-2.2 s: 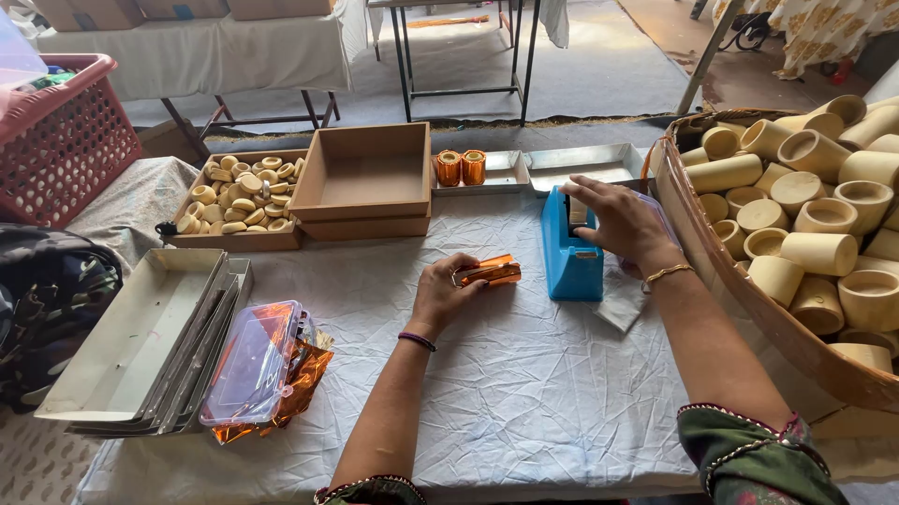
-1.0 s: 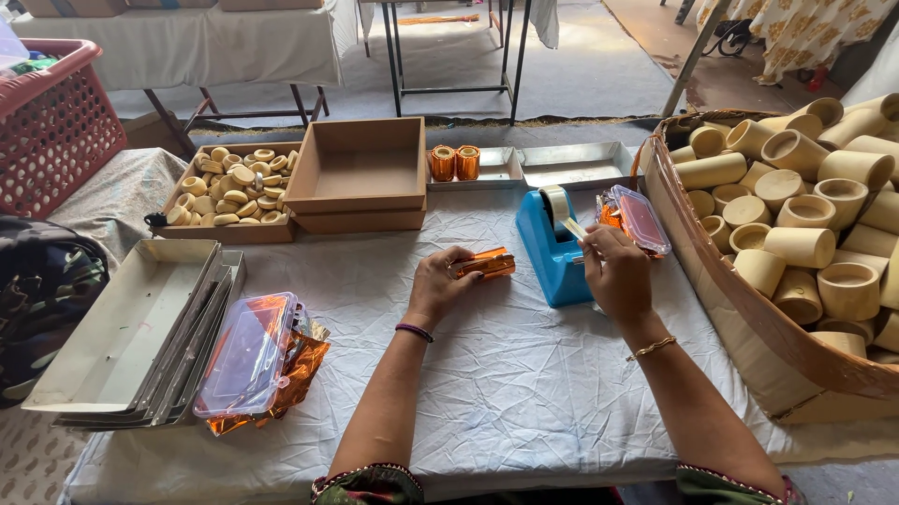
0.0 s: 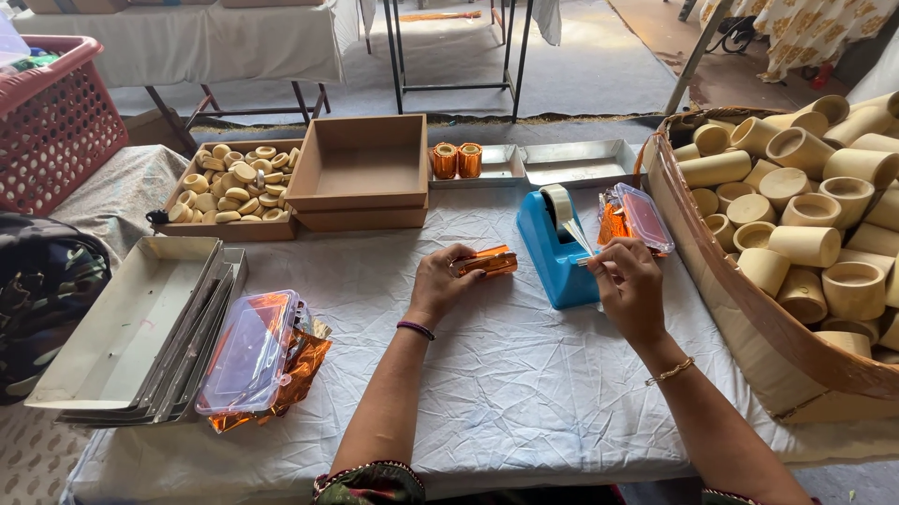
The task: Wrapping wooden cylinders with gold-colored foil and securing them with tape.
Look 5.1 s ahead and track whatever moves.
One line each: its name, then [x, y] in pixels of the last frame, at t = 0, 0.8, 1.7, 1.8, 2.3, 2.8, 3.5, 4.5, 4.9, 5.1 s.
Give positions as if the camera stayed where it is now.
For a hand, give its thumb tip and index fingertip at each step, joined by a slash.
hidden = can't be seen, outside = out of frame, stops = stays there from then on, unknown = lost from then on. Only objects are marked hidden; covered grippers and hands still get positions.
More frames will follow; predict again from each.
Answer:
left hand: [480, 271]/[474, 254] [479, 271]/[474, 253] [482, 270]/[473, 236] [483, 271]/[472, 234] [484, 272]/[472, 245] stops
right hand: [591, 260]/[594, 262] [584, 309]/[579, 302] [489, 261]/[481, 260] [489, 262]/[482, 263] [495, 236]/[491, 237] [525, 240]/[515, 235] [715, 408]/[711, 392] [649, 407]/[647, 379] [643, 376]/[638, 364] [623, 386]/[616, 375]

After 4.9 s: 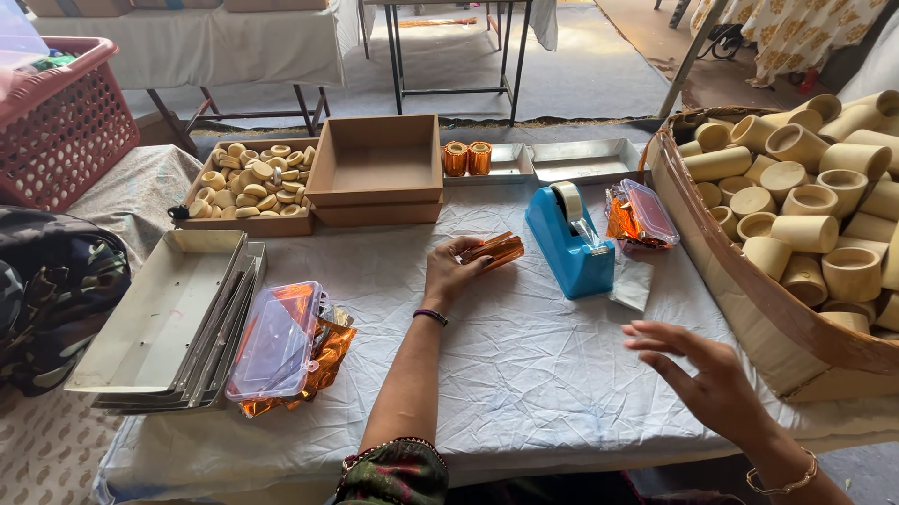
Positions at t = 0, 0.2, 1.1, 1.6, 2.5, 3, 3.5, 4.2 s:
blue tape dispenser: [570, 241] [570, 241] [570, 241] [570, 239] [572, 220] stops
left hand: [488, 258]/[483, 242] [489, 258]/[483, 242] [489, 259]/[484, 243] [489, 257]/[485, 241] [490, 259]/[486, 243] [491, 260]/[488, 243] [490, 266]/[492, 241] [498, 258]/[498, 254]
right hand: [650, 358]/[645, 347] [630, 369]/[624, 359] [600, 333]/[583, 323] [570, 281]/[641, 205] [551, 252]/[600, 224] [545, 247]/[579, 223] [506, 264]/[501, 246] [505, 261]/[501, 256]

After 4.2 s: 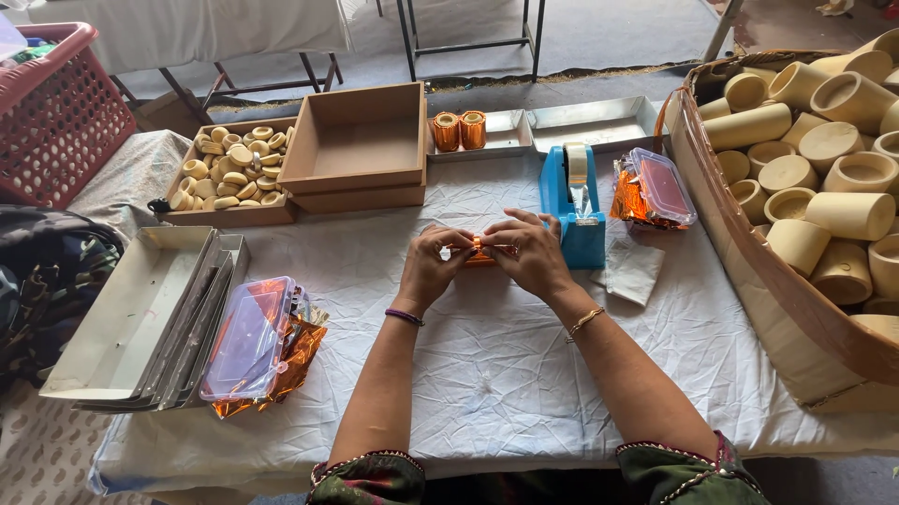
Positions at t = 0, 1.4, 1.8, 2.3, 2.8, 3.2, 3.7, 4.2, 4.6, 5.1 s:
left hand: [475, 249]/[475, 245] [469, 246]/[467, 235] [465, 245]/[463, 233] [466, 245]/[465, 230] [467, 246]/[465, 233] [465, 247]/[466, 234] [467, 248]/[465, 236] [469, 250]/[464, 236] [470, 249]/[465, 243] [467, 258]/[463, 228]
right hand: [484, 252]/[481, 246] [583, 203]/[588, 207] [589, 203]/[588, 205] [590, 220]/[619, 208] [589, 232]/[611, 211] [486, 246]/[493, 235] [471, 248]/[472, 236] [472, 254]/[472, 240] [472, 251]/[466, 230] [474, 251]/[477, 248]

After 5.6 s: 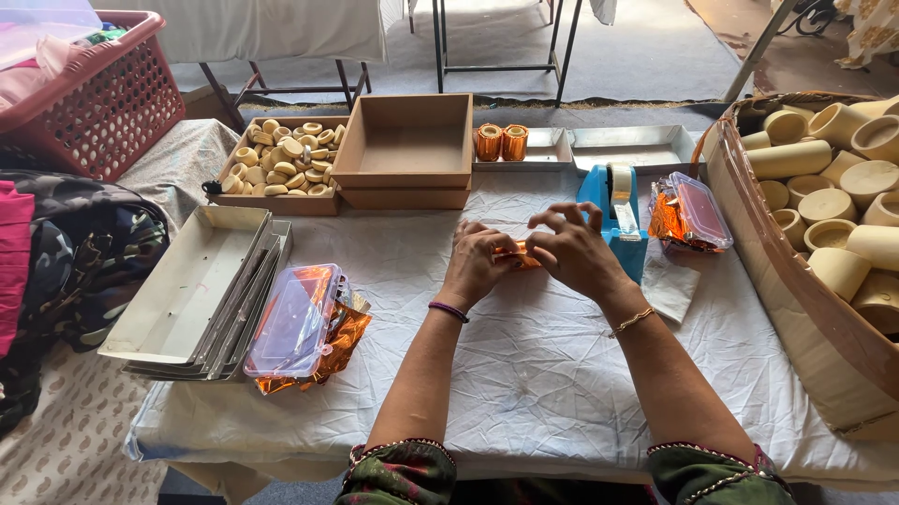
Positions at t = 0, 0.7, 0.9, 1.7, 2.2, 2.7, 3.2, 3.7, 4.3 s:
wooden cylinder wrapped in orange-gold foil: [517, 254] [526, 256] [526, 258] [527, 268] [514, 226] [540, 226] [540, 227] [540, 228] [532, 238]
left hand: [516, 259]/[516, 254] [522, 262]/[519, 238] [512, 252]/[517, 241] [518, 282]/[527, 251] [521, 251]/[499, 214] [497, 251]/[502, 244] [510, 234]/[513, 233] [513, 234]/[520, 224] [526, 245]/[526, 236]
right hand: [528, 252]/[531, 251] [526, 249]/[524, 230] [527, 245]/[527, 227] [538, 215]/[539, 206] [518, 262]/[525, 217] [534, 236]/[537, 213] [534, 240]/[542, 205] [511, 241]/[556, 221] [509, 244]/[546, 227]

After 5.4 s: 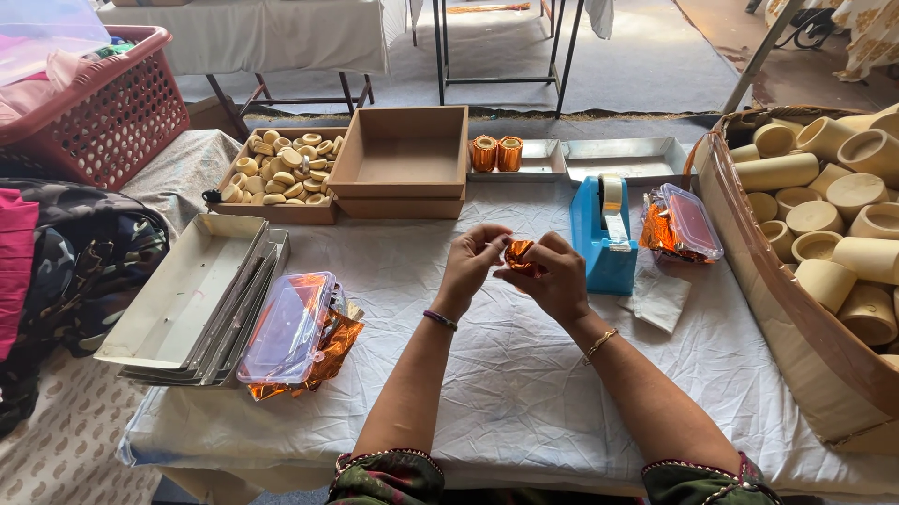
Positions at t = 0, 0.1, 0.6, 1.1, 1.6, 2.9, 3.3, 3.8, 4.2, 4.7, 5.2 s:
wooden cylinder wrapped in orange-gold foil: [520, 257] [519, 262] [521, 261] [521, 262] [520, 259] [502, 272] [504, 274] [508, 258] [504, 258] [509, 268] [509, 268]
left hand: [504, 240]/[511, 234] [508, 249]/[511, 243] [504, 255]/[517, 242] [509, 254]/[514, 238] [519, 264]/[521, 256] [499, 256]/[499, 258] [497, 258]/[496, 258] [492, 236]/[498, 238] [520, 283]/[505, 232] [512, 307]/[495, 243] [502, 310]/[485, 228]
right hand: [498, 273]/[523, 261] [493, 281]/[519, 267] [497, 282]/[523, 263] [498, 276]/[521, 260] [505, 275]/[521, 253] [506, 286]/[502, 268] [503, 288]/[498, 277] [513, 269]/[511, 259] [512, 267]/[510, 257] [512, 279]/[514, 272] [517, 283]/[516, 270]

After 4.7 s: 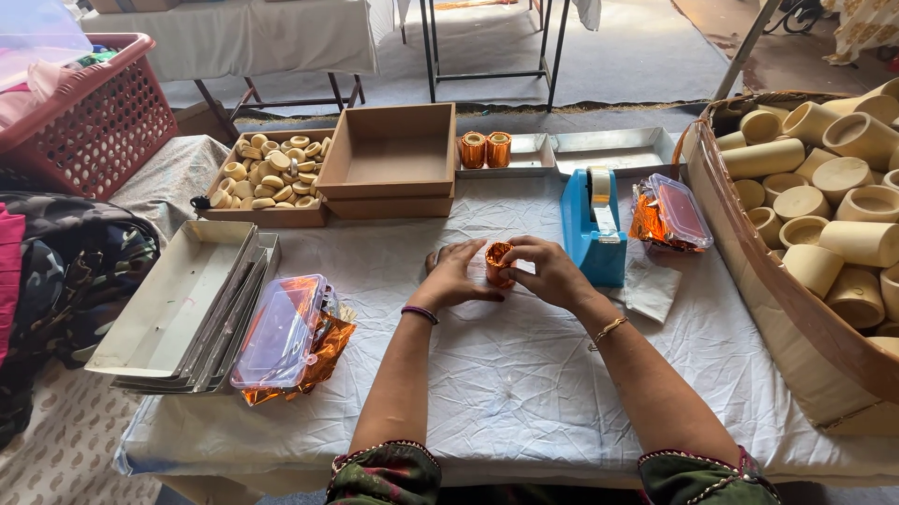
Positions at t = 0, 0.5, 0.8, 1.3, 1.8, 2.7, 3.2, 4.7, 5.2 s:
small round wooden lid: hidden hidden hidden hidden hidden hidden [282, 149] hidden [497, 238]
left hand: [503, 303]/[484, 239] [494, 306]/[474, 225] [484, 274]/[448, 213] [380, 170]/[374, 163] [307, 186]/[283, 184] [296, 186]/[283, 189] [289, 163]/[285, 151] [502, 235]/[500, 228] [501, 232]/[506, 226]
right hand: [502, 275]/[503, 267] [506, 279]/[505, 266] [508, 286]/[503, 251] [498, 252]/[499, 252] [517, 217]/[516, 200] [517, 224]/[509, 211] [513, 224]/[503, 217] [497, 259]/[494, 222] [497, 259]/[496, 227]

